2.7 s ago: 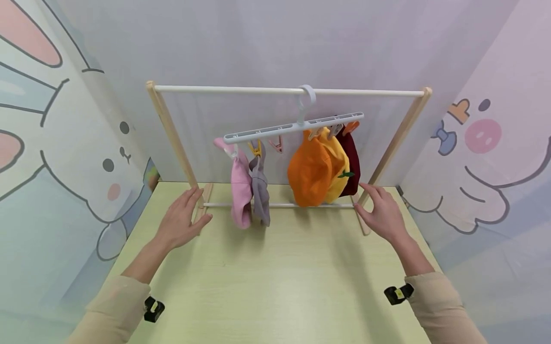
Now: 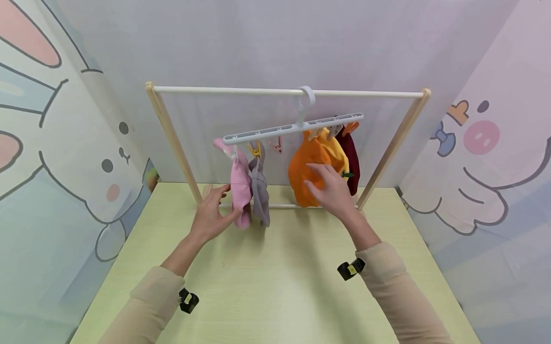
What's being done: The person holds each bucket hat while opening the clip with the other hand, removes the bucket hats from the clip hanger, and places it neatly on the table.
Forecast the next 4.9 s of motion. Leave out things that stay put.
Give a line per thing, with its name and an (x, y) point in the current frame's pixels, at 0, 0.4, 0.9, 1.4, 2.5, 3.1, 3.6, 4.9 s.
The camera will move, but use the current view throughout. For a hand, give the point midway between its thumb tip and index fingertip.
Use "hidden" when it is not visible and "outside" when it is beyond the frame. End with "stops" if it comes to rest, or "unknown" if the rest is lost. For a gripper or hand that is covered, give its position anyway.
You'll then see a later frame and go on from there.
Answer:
pink bucket hat: (240, 189) (240, 189) (240, 189) (241, 190) (243, 193) (243, 198) (245, 203) (247, 216)
white clip: (230, 152) (230, 152) (230, 152) (230, 152) (230, 152) (230, 152) (230, 152) (239, 169)
left hand: (233, 199) (236, 198) (240, 197) (240, 200) (236, 209) (235, 215) (238, 220) (242, 226)
right hand: (307, 175) (297, 172) (287, 170) (278, 171) (263, 168) (254, 166) (248, 167) (239, 167)

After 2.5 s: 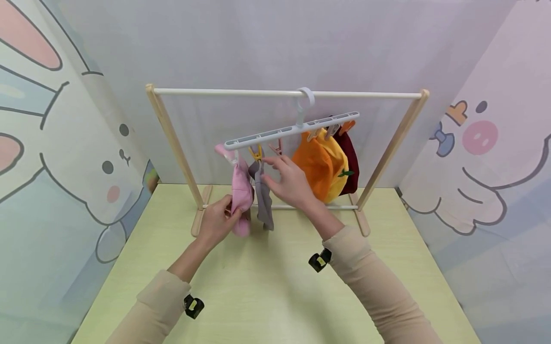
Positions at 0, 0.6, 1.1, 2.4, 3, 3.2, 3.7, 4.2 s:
pink bucket hat: (242, 194) (242, 199) (244, 203) (247, 217) (247, 216) (246, 217) (247, 225) (244, 239)
white clip: (232, 158) (232, 158) (232, 158) (237, 170) (236, 170) (237, 170) (239, 169) (241, 170)
left hand: (236, 209) (235, 216) (237, 221) (242, 227) (243, 226) (242, 224) (241, 225) (236, 226)
right hand: (262, 169) (254, 167) (247, 168) (238, 168) stops

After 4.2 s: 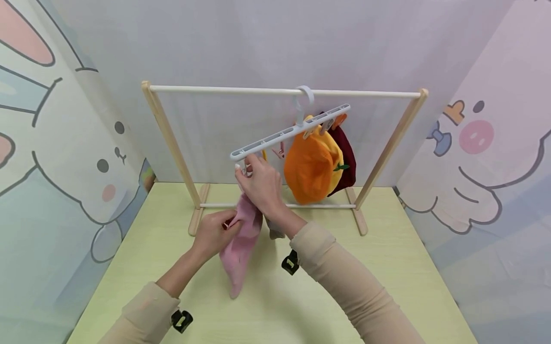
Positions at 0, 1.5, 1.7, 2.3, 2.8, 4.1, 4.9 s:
pink bucket hat: (242, 239) (197, 234) (189, 233) (170, 240) (157, 241) (163, 244) (159, 242)
left hand: (234, 226) (187, 219) (178, 219) (158, 222) (147, 221) (159, 222) (160, 222)

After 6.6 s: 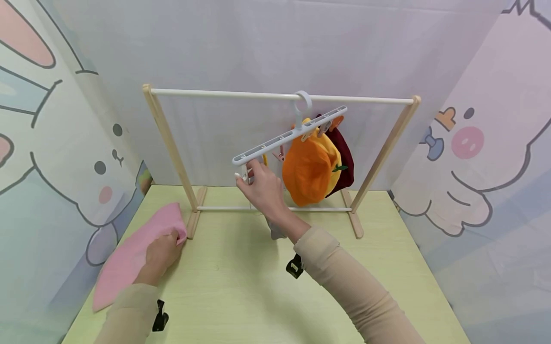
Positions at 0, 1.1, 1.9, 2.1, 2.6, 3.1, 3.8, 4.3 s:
white clip: (242, 174) (241, 173) (239, 171) (238, 170) (237, 169) (235, 168) stops
left hand: (175, 243) (182, 247) (181, 244) (182, 245) (180, 247) (181, 243) (190, 234) (200, 231)
right hand: (241, 174) (239, 172) (236, 169) (236, 168) (235, 167) (233, 164) stops

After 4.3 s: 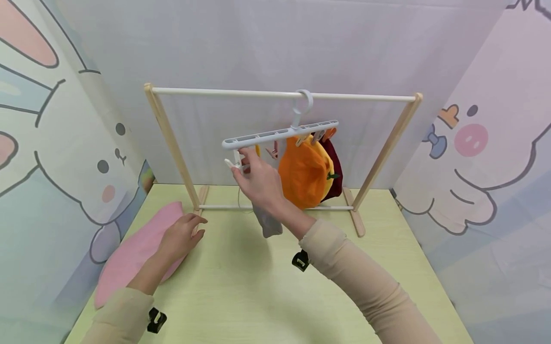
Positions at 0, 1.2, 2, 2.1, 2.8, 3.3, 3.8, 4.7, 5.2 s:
gray bucket hat: (269, 220) (269, 220) (269, 220) (269, 220) (269, 220) (269, 220) (261, 194) stops
left hand: (201, 229) (211, 221) (235, 212) (239, 211) (252, 205) (259, 199) (267, 198) (260, 201) (257, 205)
right hand: (233, 159) (242, 156) (255, 156) (256, 156) (262, 155) (261, 156) (261, 157) (258, 157) (256, 154)

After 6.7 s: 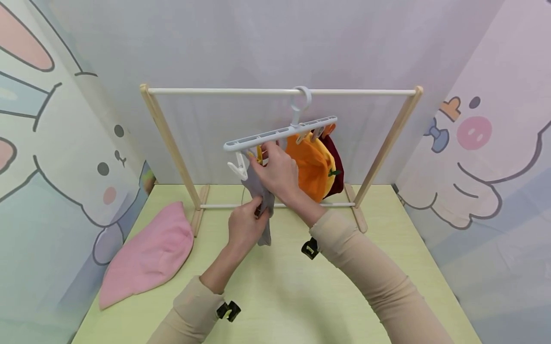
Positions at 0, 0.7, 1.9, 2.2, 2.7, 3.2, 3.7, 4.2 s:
gray bucket hat: (263, 202) (265, 203) (257, 214) (250, 217) (238, 222) (225, 225) (216, 229) (209, 234)
left hand: (263, 213) (264, 210) (253, 211) (246, 210) (234, 211) (223, 212) (211, 214) (204, 217)

